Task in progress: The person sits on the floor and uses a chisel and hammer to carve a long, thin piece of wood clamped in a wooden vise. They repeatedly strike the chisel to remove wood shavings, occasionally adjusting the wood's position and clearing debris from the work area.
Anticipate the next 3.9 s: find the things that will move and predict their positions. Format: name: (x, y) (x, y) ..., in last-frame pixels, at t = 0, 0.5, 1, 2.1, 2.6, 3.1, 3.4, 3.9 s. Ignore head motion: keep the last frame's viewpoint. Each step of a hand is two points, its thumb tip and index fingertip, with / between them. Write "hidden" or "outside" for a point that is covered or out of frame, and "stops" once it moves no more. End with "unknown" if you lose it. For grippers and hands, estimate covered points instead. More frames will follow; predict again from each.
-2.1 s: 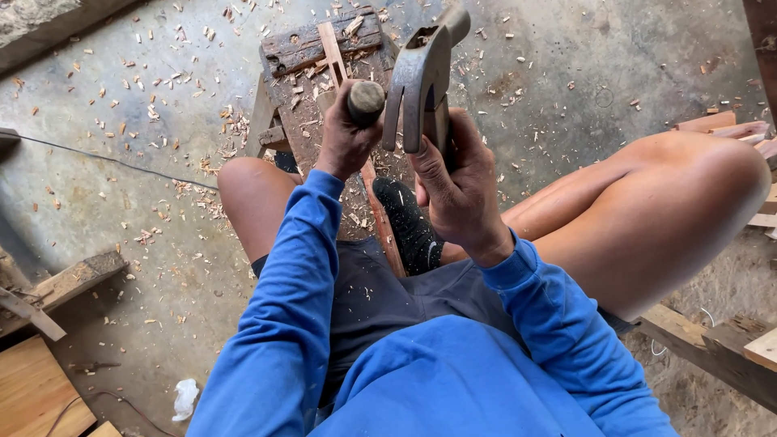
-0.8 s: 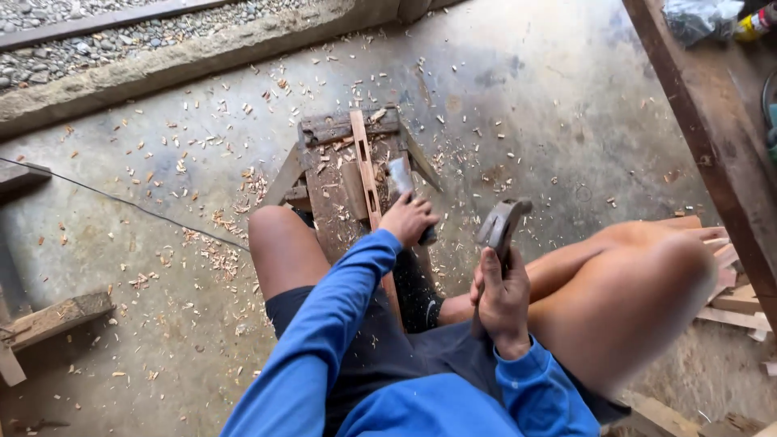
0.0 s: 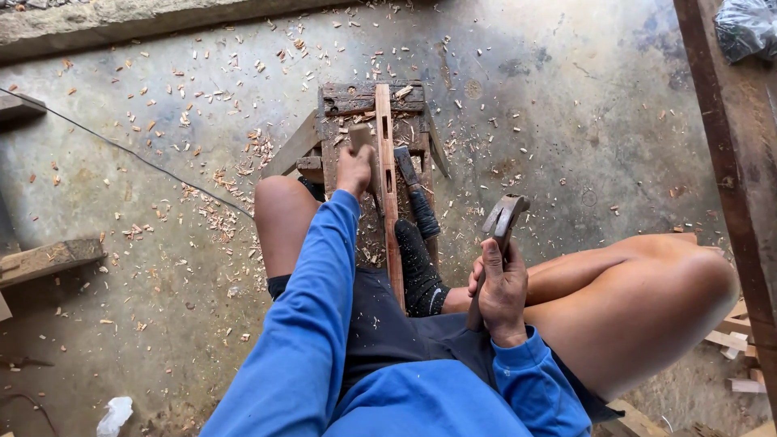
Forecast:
claw hammer: (498, 237) (481, 234) (457, 214) (493, 216) (505, 224) (500, 222) (495, 217) (464, 229)
narrow chisel with wooden handle: (361, 146) (359, 138) (372, 147) (387, 97) (358, 112) (380, 106) (358, 101) (389, 210)
left hand: (368, 149)/(358, 149) (389, 131)/(379, 133) (396, 146)/(390, 139) (401, 98)/(392, 99) (380, 101)/(372, 99) (397, 97)/(387, 98) (383, 98)/(375, 102) (417, 204)/(410, 193)
right hand: (490, 244)/(483, 246) (476, 242)/(470, 243) (447, 226)/(444, 226) (478, 246)/(479, 235) (493, 244)/(490, 239) (488, 244)/(483, 239) (480, 245)/(475, 239) (461, 252)/(458, 248)

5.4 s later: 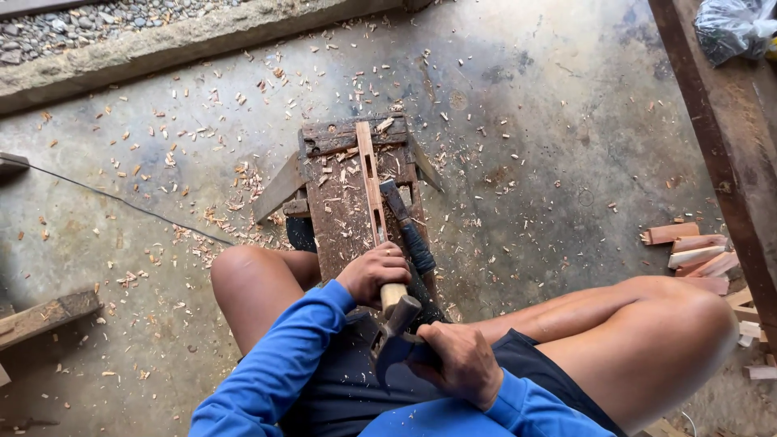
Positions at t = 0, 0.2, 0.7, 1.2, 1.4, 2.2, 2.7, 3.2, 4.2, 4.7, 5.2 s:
claw hammer: (407, 344) (410, 376) (401, 317) (466, 292) (478, 273) (417, 145) (470, 205) (448, 187) (399, 178) (449, 176) (451, 184)
narrow chisel with wooden handle: (391, 285) (383, 282) (387, 263) (356, 165) (361, 165) (377, 160) (368, 141) (355, 181) (359, 136) (359, 140) (376, 145)
left hand: (394, 299)/(406, 281) (393, 290)/(400, 275) (400, 285)/(407, 272) (384, 171)/(363, 150) (391, 167)/(370, 150) (399, 165)/(391, 149) (390, 143)/(378, 134) (378, 170)/(364, 162) (386, 142)/(378, 137) (386, 139)/(375, 136) (398, 150)/(386, 143)
right hand: (409, 363)/(422, 336) (415, 372)/(426, 350) (418, 343)/(426, 322) (452, 309)/(458, 300) (464, 296)/(469, 285) (402, 179)/(422, 183) (455, 238)/(456, 239) (423, 230)/(441, 210) (388, 208)/(409, 198) (431, 217)/(437, 215) (437, 223)/(441, 221)

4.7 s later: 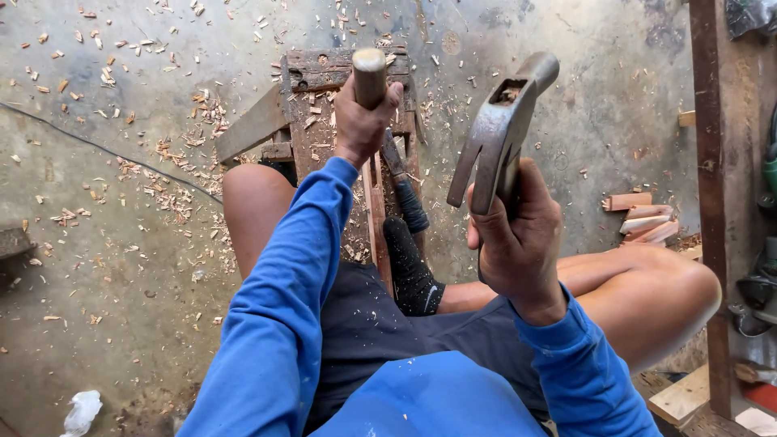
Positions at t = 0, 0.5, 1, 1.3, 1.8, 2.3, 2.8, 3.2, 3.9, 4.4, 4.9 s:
claw hammer: (503, 146) (502, 155) (483, 69) (431, 61) (410, 71) (436, 76) (533, 185) (450, 192) (510, 275) (487, 264) (458, 260)
narrow chisel with wooden handle: (369, 85) (385, 93) (379, 89) (384, 103) (380, 93) (399, 130) (386, 156) (381, 155) (383, 233) (367, 201) (438, 327)
left hand: (402, 89)/(386, 83) (412, 103)/(395, 93) (408, 94)/(395, 75) (418, 96)/(406, 81) (413, 92)/(402, 81) (419, 133)/(412, 115) (410, 163)/(401, 151) (403, 153)/(396, 142) (391, 233)/(400, 222) (394, 194)/(389, 185) (426, 325)/(447, 329)
right hand: (476, 190)/(476, 187) (481, 198)/(479, 195) (466, 99)/(469, 102) (417, 87)/(434, 86) (420, 66)/(438, 69) (430, 102)/(452, 108) (516, 222)/(509, 213) (442, 226)/(456, 218) (497, 300)/(483, 296) (480, 292)/(469, 287) (451, 274)/(444, 266)

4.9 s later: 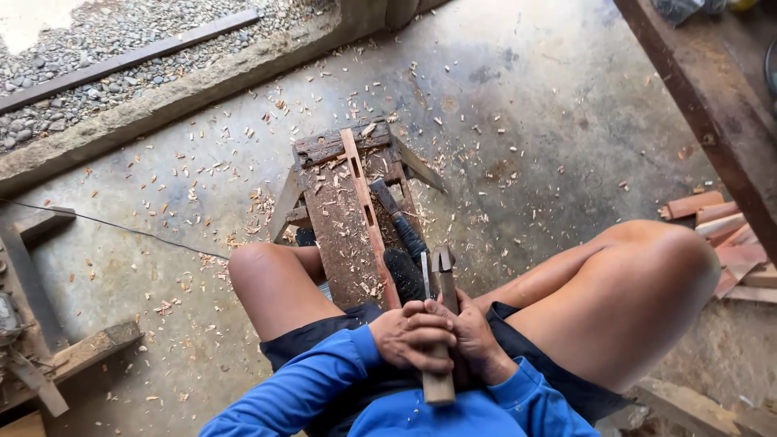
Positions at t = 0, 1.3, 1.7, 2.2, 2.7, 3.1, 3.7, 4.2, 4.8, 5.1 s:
claw hammer: (446, 285) (464, 275) (471, 282) (480, 260) (472, 282) (449, 261) (445, 252) (442, 252) (445, 246) (454, 245)
narrow chisel with wooden handle: (433, 352) (433, 315) (437, 321) (447, 304) (442, 326) (423, 307) (419, 294) (418, 293) (420, 289) (425, 287)
long wood piece with slots: (370, 222) (368, 207) (373, 211) (364, 187) (261, 108) (360, 160) (360, 150) (346, 41) (343, 20) (336, 125)
left hand: (426, 355)/(438, 351) (389, 245)/(371, 246) (399, 267)/(385, 267) (373, 248)/(365, 253) (322, 186)/(344, 145) (363, 189)/(385, 187) (354, 178)/(385, 183) (370, 192)/(353, 186) (332, 170)/(305, 155) (279, 123)/(284, 114)
right hand: (439, 299)/(436, 295) (446, 281)/(440, 280) (455, 277)/(446, 275) (456, 279)/(446, 279) (453, 279)/(445, 278) (432, 265)/(428, 268) (426, 254)/(425, 256) (426, 254)/(425, 254) (427, 250)/(425, 254) (439, 249)/(431, 252)

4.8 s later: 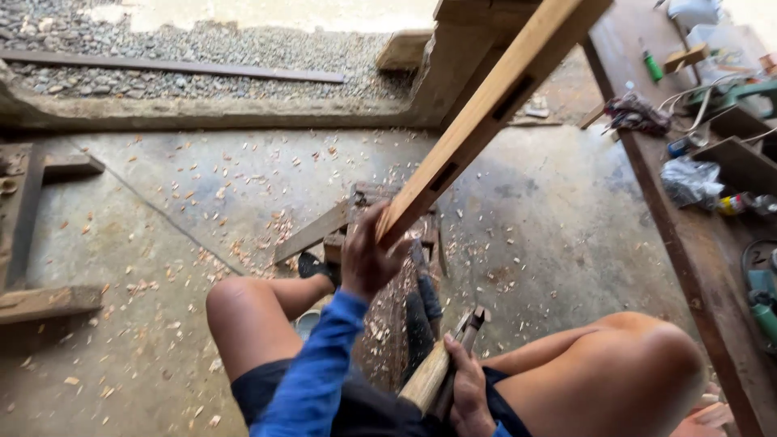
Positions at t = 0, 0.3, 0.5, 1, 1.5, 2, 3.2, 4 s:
claw hammer: (467, 340) (476, 342) (496, 364) (499, 372) (495, 370) (491, 367) (483, 368) (526, 370)
narrow chisel with wooden handle: (430, 374) (436, 375) (456, 380) (459, 386) (453, 387) (451, 385) (442, 389) hidden
long wood piece with slots: (480, 127) (424, 197) (364, 200) (412, 265) (409, 278) (406, 272) (401, 279) (544, 307)
left hand: (405, 232)/(390, 211) (372, 177)/(381, 172) (361, 196)/(378, 197) (407, 277)/(415, 275) (415, 282)/(410, 283) (411, 281)/(408, 280) (409, 293)/(393, 275) (547, 309)/(544, 276)
right hand: (450, 338)/(444, 341) (461, 340)/(451, 341) (483, 353)/(470, 355) (491, 356)/(478, 355) (483, 358)/(472, 358) (481, 355)/(469, 356) (472, 357)/(463, 358) (518, 375)/(509, 332)

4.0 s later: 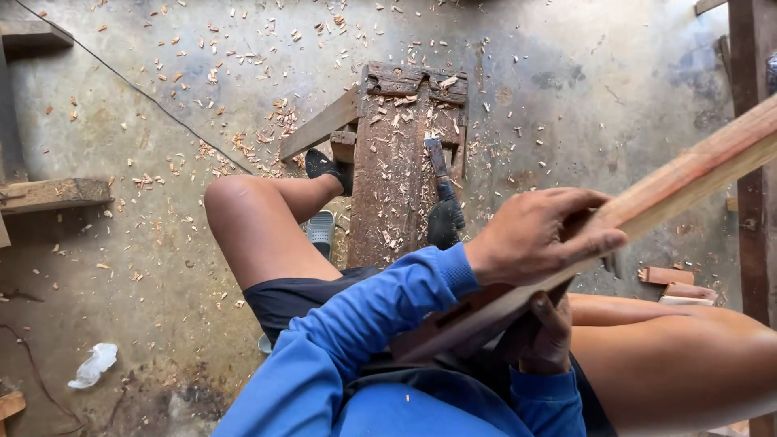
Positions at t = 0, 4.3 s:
wide chisel with black handle: (443, 185) (337, 70)
left hand: (601, 240)/(600, 199) (363, 95)/(353, 98)

